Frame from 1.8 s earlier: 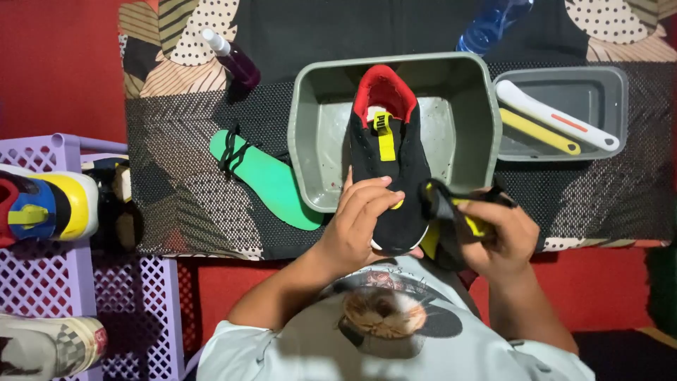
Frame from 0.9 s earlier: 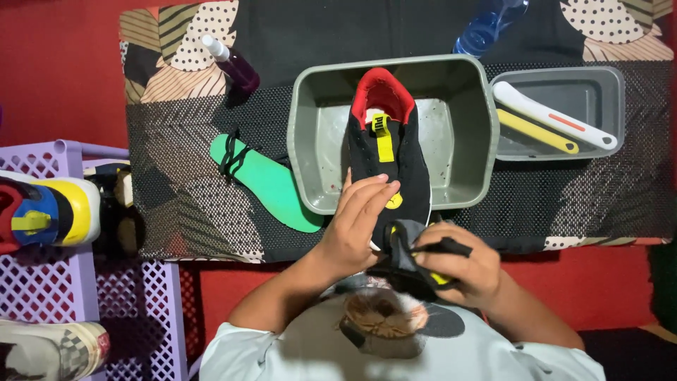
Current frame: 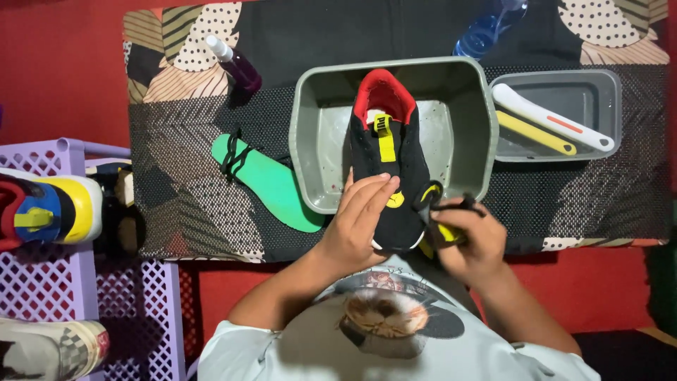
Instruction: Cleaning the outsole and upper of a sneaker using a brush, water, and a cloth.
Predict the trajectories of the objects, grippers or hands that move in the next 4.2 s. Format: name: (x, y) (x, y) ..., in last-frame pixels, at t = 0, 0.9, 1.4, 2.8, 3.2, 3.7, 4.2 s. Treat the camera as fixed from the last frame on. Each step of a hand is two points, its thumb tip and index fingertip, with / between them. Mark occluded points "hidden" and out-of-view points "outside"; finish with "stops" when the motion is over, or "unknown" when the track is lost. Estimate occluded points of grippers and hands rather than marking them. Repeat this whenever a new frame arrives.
gray and yellow cloth: (440, 217) (434, 247) (426, 259) (456, 213) (407, 266) (400, 261) (431, 232)
left hand: (404, 223)/(397, 180) (406, 229)/(391, 180) (408, 229)/(389, 186) (402, 223)/(389, 184) (389, 214)/(387, 184) (394, 272)/(377, 172) (381, 253)/(377, 155)
right hand: (435, 221)/(434, 216) (443, 250)/(436, 238) (423, 262)/(422, 254) (459, 210)/(457, 203) (415, 278)/(404, 265) (406, 275)/(404, 271) (438, 263)/(439, 244)

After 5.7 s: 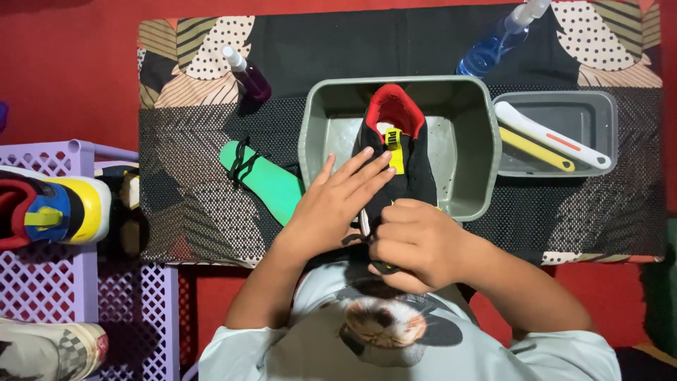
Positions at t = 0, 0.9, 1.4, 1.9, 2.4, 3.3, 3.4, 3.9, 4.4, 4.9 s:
gray and yellow cloth: (386, 265) (475, 221) (365, 226) (367, 233) (451, 247) (444, 235) (443, 234) (471, 253) (424, 250) (425, 246)
left hand: (371, 243)/(391, 171) (373, 238)/(393, 173) (370, 209)/(390, 164) (371, 217)/(390, 165) (386, 244)/(390, 167) (377, 260)/(389, 243) (377, 258)/(387, 241) (400, 273)/(413, 249) (399, 251)/(394, 231) (404, 260)/(402, 226)
right hand: (371, 269)/(379, 258) (523, 199)/(506, 196) (371, 254)/(359, 231) (363, 249)/(365, 244) (439, 278)/(451, 263) (404, 282)/(408, 251) (408, 275)/(413, 249) (479, 272)/(504, 237) (415, 272)/(420, 248) (427, 266)/(419, 245)

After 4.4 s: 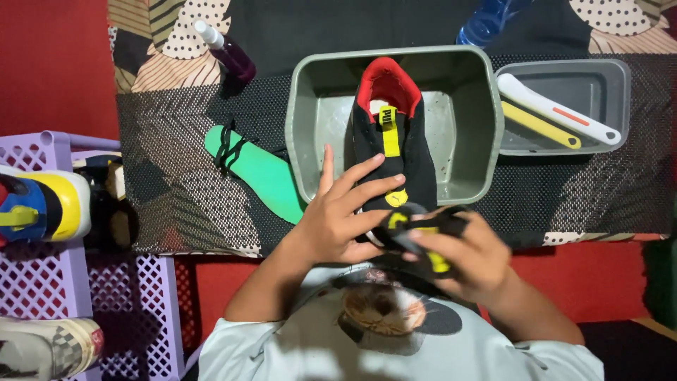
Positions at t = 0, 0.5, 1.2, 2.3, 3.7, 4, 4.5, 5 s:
gray and yellow cloth: (421, 237) (422, 233) (463, 220) (452, 217) (456, 225) (450, 221) (463, 214) (461, 213)
left hand: (395, 240)/(390, 218) (400, 249)/(398, 213) (396, 240)/(414, 238) (410, 173)/(394, 156) (433, 208)/(442, 205) (425, 181)/(453, 162) (424, 188)/(420, 155) (445, 221)/(450, 195)
right hand: (412, 260)/(416, 236) (424, 255)/(416, 233) (498, 209)/(485, 203) (472, 199)/(470, 195) (501, 212)/(522, 204) (483, 226)/(467, 203) (506, 252)/(521, 236) (480, 260)/(468, 223)

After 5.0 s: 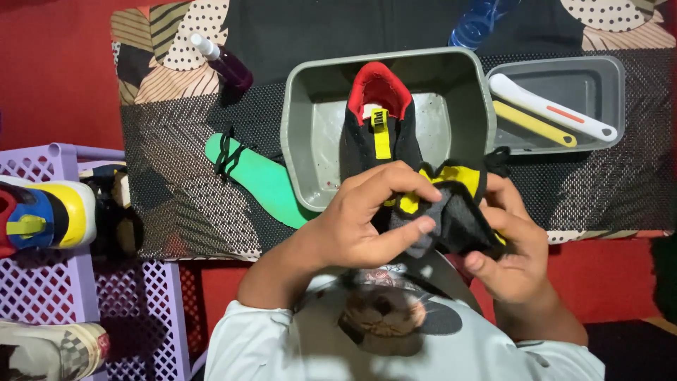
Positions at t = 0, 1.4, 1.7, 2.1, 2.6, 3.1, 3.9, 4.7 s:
gray and yellow cloth: (449, 212) (472, 265) (462, 285) (508, 240) (475, 252) (448, 243) (492, 231) (392, 241)
left hand: (431, 220)/(434, 194) (408, 230)/(442, 230) (440, 229)/(465, 228) (468, 275)/(481, 190) (425, 225)/(460, 250) (442, 305)/(415, 208) (381, 233)/(396, 186) (348, 219)/(410, 184)
right hand: (470, 258)/(458, 222) (568, 347)/(558, 320) (537, 341)/(534, 312) (575, 224)/(616, 237) (478, 270)/(544, 270) (443, 266)/(452, 231) (486, 227)/(495, 212) (402, 244)/(385, 232)

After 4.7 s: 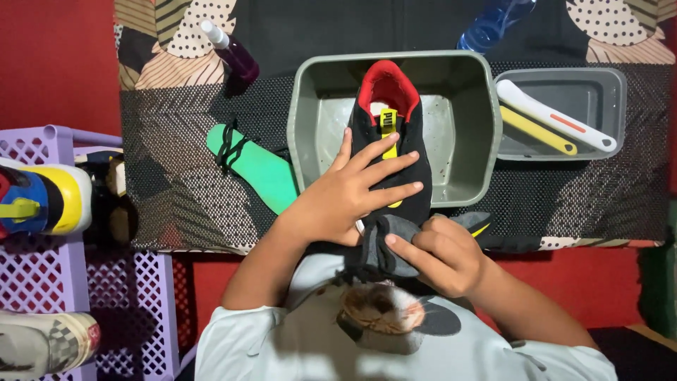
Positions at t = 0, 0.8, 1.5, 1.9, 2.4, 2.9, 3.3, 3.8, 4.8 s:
gray and yellow cloth: (400, 243) (448, 244) (461, 220) (428, 241) (435, 223) (439, 223) (404, 246) (437, 206) (411, 261)
left hand: (353, 220)/(419, 187) (360, 230)/(418, 187) (366, 225)/(416, 184) (367, 234)/(413, 171) (369, 219)/(412, 186) (363, 230)/(412, 180) (365, 238)/(408, 176) (361, 224)/(379, 146) (361, 207)/(386, 151)
right hand: (409, 247)/(393, 234) (449, 244)/(440, 227) (483, 225)/(471, 201) (444, 242)/(431, 221) (442, 226)/(435, 209) (455, 224)/(446, 205) (409, 256)/(392, 235) (457, 193)/(434, 177) (430, 274)/(407, 252)

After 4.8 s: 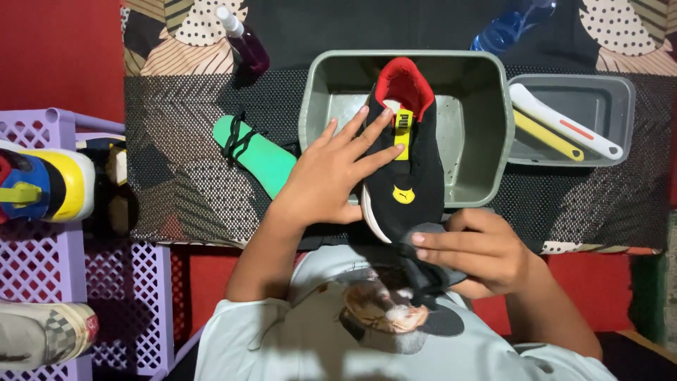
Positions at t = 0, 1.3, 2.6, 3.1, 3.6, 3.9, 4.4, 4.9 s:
gray and yellow cloth: (425, 260) (428, 259) (446, 270) (469, 248) (464, 240) (466, 241) (437, 261) (439, 260)
left hand: (371, 204)/(401, 150) (379, 210)/(402, 149) (371, 207)/(399, 150) (406, 256)/(427, 224) (409, 247)/(414, 236) (410, 248)/(407, 235) (405, 249)/(396, 218) (404, 244)/(392, 217)
right hand: (444, 274)/(421, 251) (433, 245)/(423, 242) (471, 294)/(451, 256) (480, 247)/(464, 229) (468, 243)/(460, 223) (462, 249)/(461, 221) (446, 274)/(433, 231) (459, 277)/(439, 238)

